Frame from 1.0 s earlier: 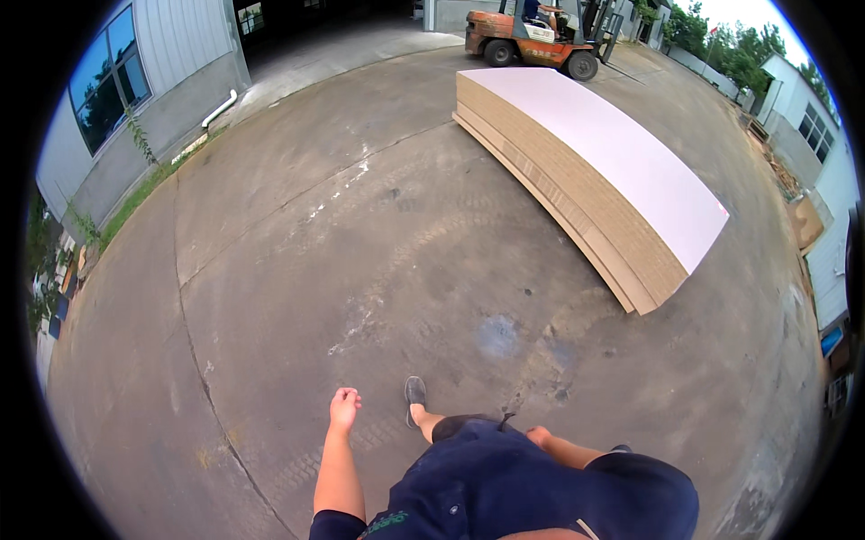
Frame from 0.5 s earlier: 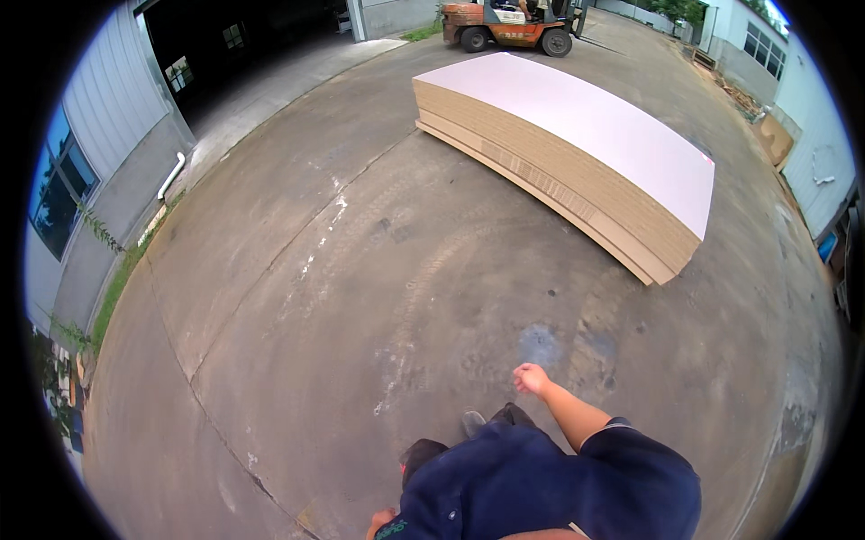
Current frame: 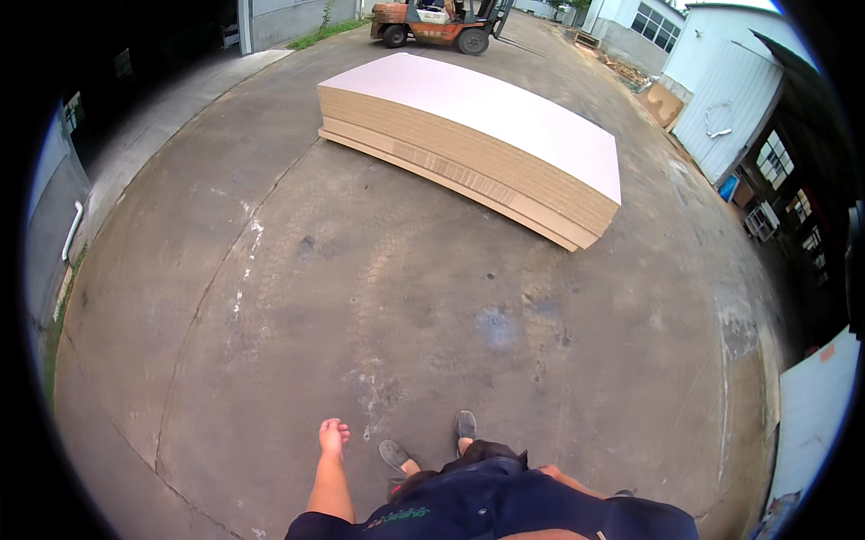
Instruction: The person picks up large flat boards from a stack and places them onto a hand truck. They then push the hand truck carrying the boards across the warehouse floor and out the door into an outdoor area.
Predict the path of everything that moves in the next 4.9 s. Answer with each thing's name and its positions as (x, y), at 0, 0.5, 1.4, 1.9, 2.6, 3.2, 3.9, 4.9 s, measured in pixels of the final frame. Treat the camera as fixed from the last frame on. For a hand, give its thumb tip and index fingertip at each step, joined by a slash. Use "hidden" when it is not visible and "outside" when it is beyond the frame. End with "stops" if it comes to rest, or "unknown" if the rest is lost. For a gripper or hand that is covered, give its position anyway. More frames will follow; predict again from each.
left hand: (343, 424)/(346, 424) (383, 468)/(381, 468) (302, 526)/(302, 523) outside outside outside outside outside
right hand: (534, 471)/(533, 473) (513, 502)/(510, 500) outside outside outside outside outside outside

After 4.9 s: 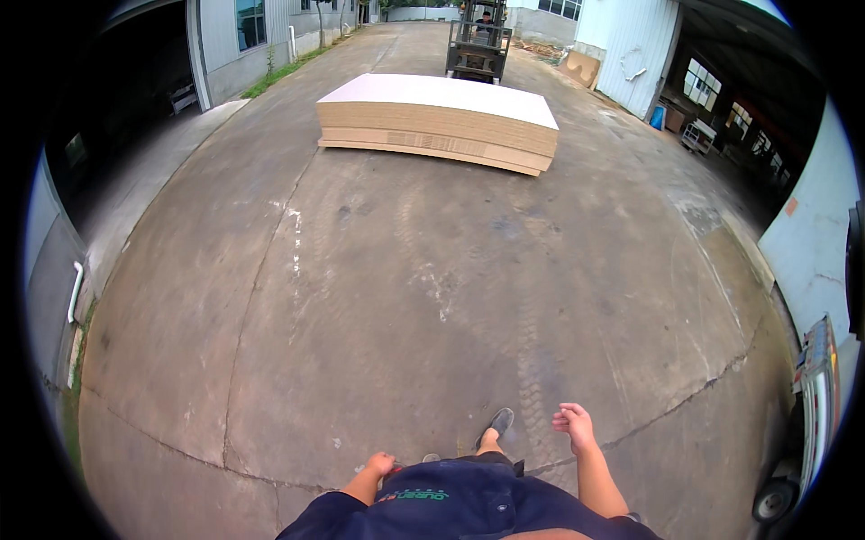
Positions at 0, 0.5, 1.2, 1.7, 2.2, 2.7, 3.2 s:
left hand: (392, 458)/(390, 461) (390, 461)/(388, 463) (393, 465)/(389, 460) (386, 439)/(381, 437) (389, 467)/(388, 470) stops

